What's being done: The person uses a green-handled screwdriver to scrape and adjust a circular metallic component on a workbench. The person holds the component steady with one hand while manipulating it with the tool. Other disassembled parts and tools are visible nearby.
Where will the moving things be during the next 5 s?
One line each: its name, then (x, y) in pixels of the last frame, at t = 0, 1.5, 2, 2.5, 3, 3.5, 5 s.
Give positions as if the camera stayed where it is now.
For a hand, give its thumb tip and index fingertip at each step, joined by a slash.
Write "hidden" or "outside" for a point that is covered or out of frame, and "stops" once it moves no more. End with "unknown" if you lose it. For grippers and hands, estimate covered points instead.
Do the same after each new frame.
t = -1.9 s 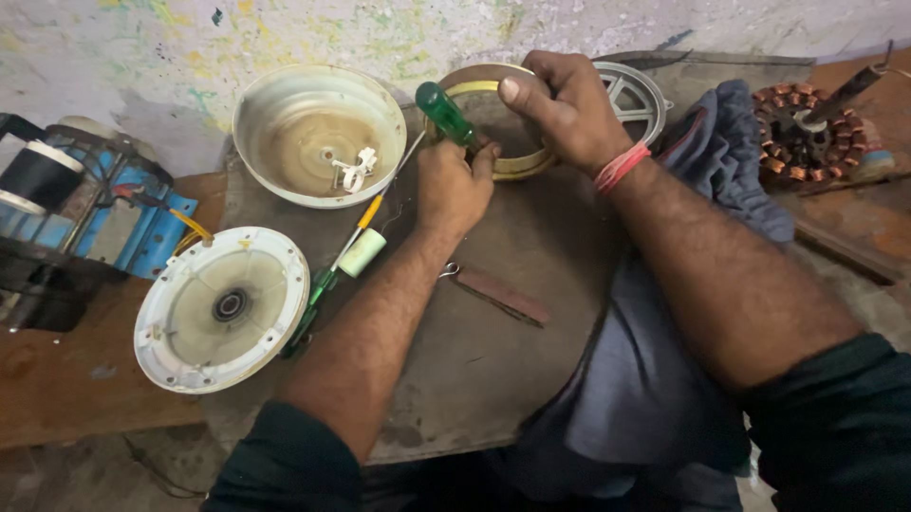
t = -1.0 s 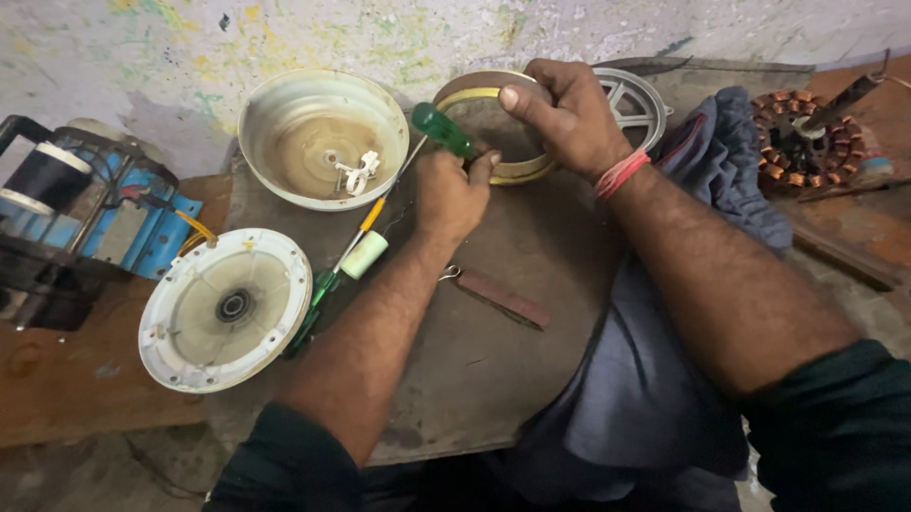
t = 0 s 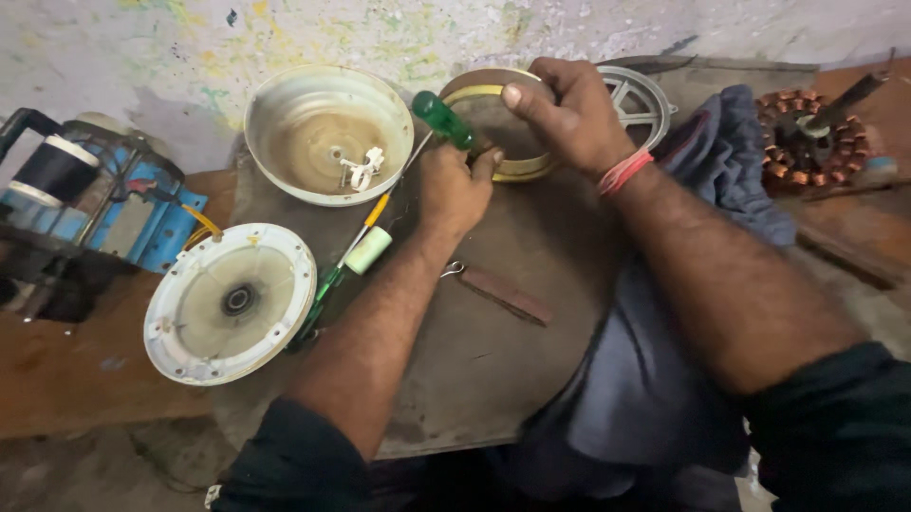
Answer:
green-handled screwdriver: (451, 127) (461, 129) (449, 129) (438, 143) (459, 133) (452, 138) (418, 141)
left hand: (499, 152)/(491, 150) (499, 151)/(490, 151) (494, 158)/(485, 158) (489, 157)/(483, 156) (500, 157)/(489, 159) (498, 164)/(485, 165) (471, 147)/(464, 148)
right hand: (508, 94)/(529, 112) (508, 95)/(527, 115) (508, 100)/(529, 121) (509, 101)/(531, 119) (504, 102)/(529, 123) (506, 105)/(530, 123) (522, 81)/(527, 88)

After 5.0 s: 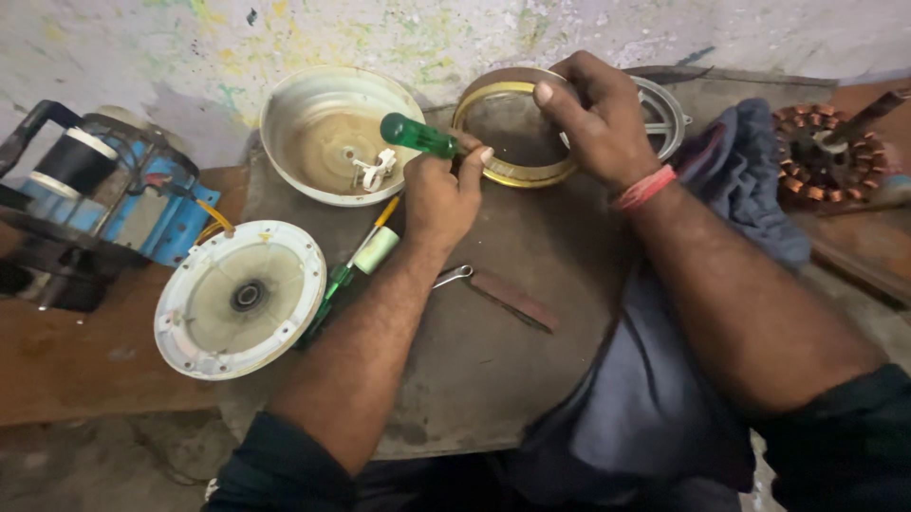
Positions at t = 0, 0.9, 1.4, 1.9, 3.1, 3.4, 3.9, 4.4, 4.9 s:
green-handled screwdriver: (433, 142) (464, 142) (467, 135) (474, 134) (481, 128) (487, 136) stops
left hand: (487, 149)/(479, 150) (499, 159)/(495, 155) (504, 158)/(498, 155) (505, 159)/(499, 155) (509, 157)/(498, 164) (509, 158)/(504, 162) stops
right hand: (541, 84)/(546, 91) (538, 72)/(547, 118) (532, 70)/(542, 115) stops

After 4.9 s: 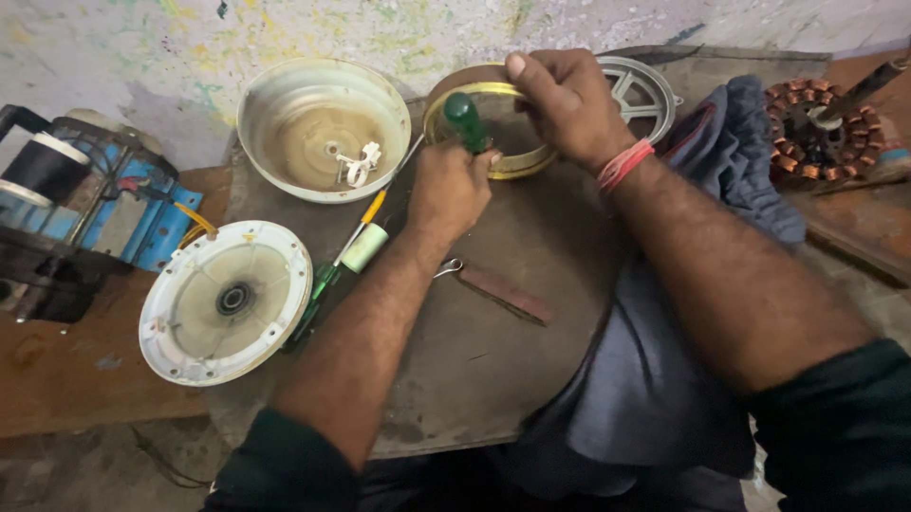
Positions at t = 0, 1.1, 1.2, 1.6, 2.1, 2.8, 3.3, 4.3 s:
green-handled screwdriver: (468, 129) (456, 127) (459, 125) (472, 114) (466, 115) (429, 129) (403, 40) (393, 34)
left hand: (495, 153)/(488, 149) (492, 156)/(485, 153) (489, 156)/(483, 154) (497, 143)/(484, 154) (495, 145)/(488, 147) (482, 138)/(477, 138) (415, 69)/(439, 94) (405, 64)/(425, 93)
right hand: (515, 62)/(522, 109) (517, 63)/(524, 109) (518, 62)/(526, 109) (518, 57)/(517, 102) (514, 61)/(518, 106) (520, 58)/(523, 103) (491, 53)/(520, 49) (489, 225)/(479, 192)

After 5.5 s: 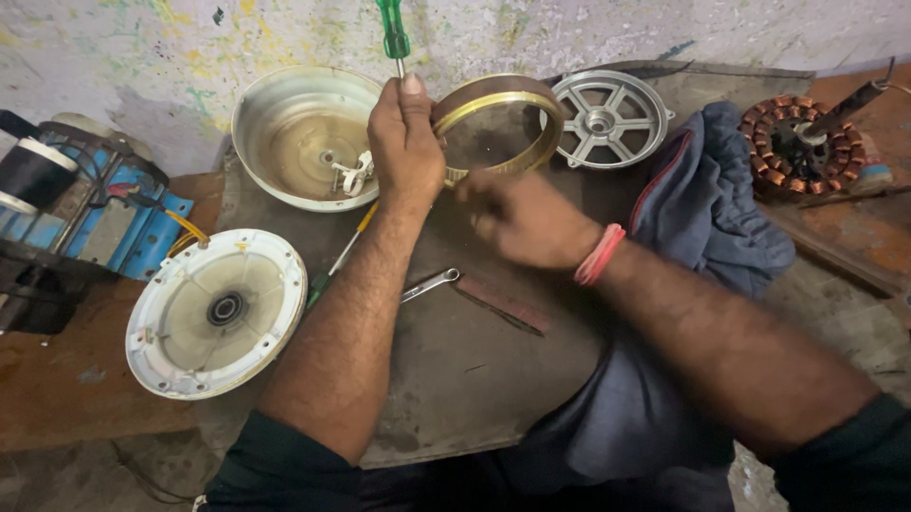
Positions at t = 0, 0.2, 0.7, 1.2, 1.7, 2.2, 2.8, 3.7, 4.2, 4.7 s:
green-handled screwdriver: (397, 50) (400, 52) (398, 53) (482, 86) (628, 138) (564, 153) (583, 145) (560, 151) (567, 146) (600, 138)
gold-rimmed metal ring: (495, 132) (493, 134) (493, 136) (502, 135) (496, 137) (513, 135) (514, 134) (504, 131) stops
left hand: (411, 79)/(428, 107) (409, 84)/(428, 110) (413, 82)/(430, 111) (489, 135)/(470, 115) (448, 97)/(433, 99) (481, 103)/(475, 108) (481, 109)/(474, 130) (480, 104)/(459, 142) (481, 104)/(460, 142) (479, 109)/(465, 133)
right hand: (478, 225)/(461, 192) (547, 131)/(550, 74) (580, 98)/(573, 70) (467, 144)/(459, 102) (523, 163)/(529, 147) (520, 203)/(523, 201) (523, 173)/(530, 164) (502, 183)/(506, 172) (504, 182)/(511, 172) (520, 162)/(522, 152)

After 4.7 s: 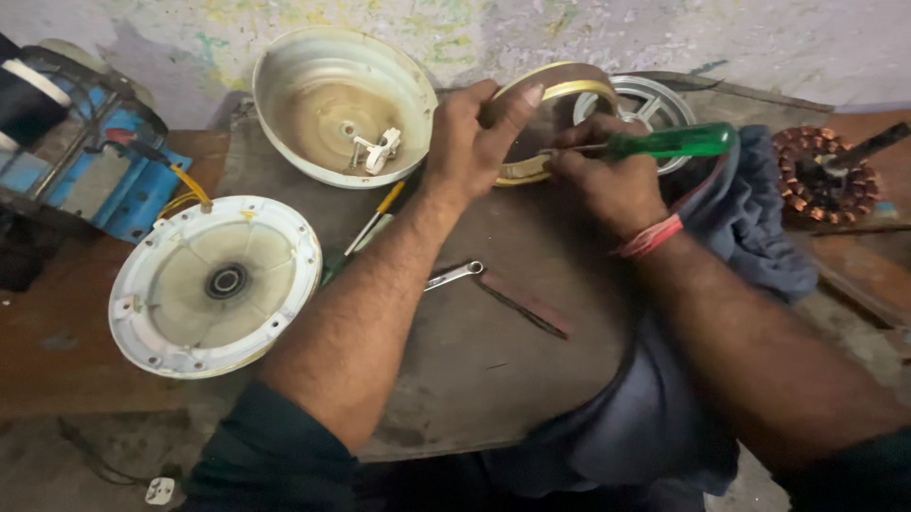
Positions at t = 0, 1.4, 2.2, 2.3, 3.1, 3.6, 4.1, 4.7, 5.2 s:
green-handled screwdriver: (641, 145) (604, 150) (592, 156) (608, 149) (605, 156) (603, 155) (609, 148) (603, 152) (595, 151)
right hand: (555, 160)/(557, 150) (534, 174)/(544, 164) (536, 170)/(544, 156) (538, 167)/(542, 153) (535, 179)/(546, 171) (537, 185)/(546, 176) (542, 181)/(546, 171) (534, 178)/(543, 169) (538, 175)/(542, 160)

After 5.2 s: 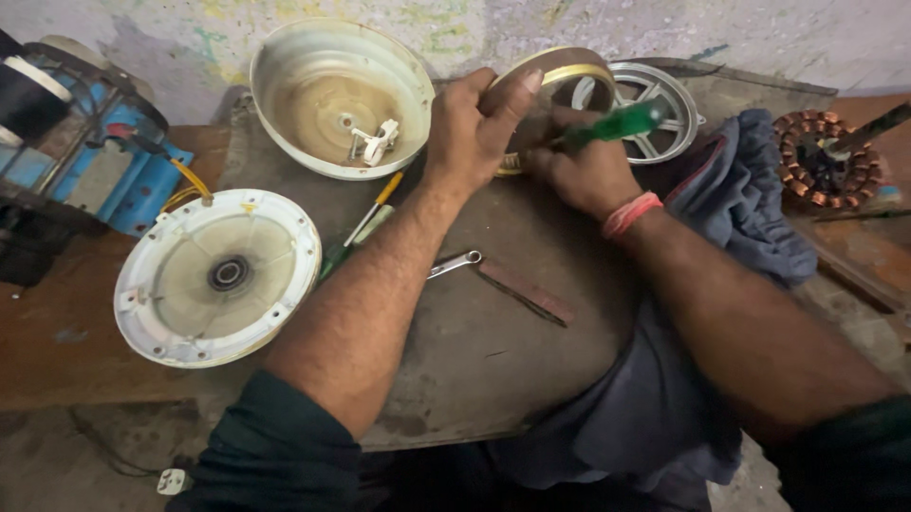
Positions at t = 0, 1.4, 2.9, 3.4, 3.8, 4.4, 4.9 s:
green-handled screwdriver: (592, 132) (614, 131) (609, 134) stops
left hand: (535, 83)/(497, 119) (515, 79)/(524, 107) (514, 82)/(517, 118) (511, 85)/(512, 123) (515, 86)/(513, 125) (515, 87)/(510, 126) (514, 88)/(515, 118)

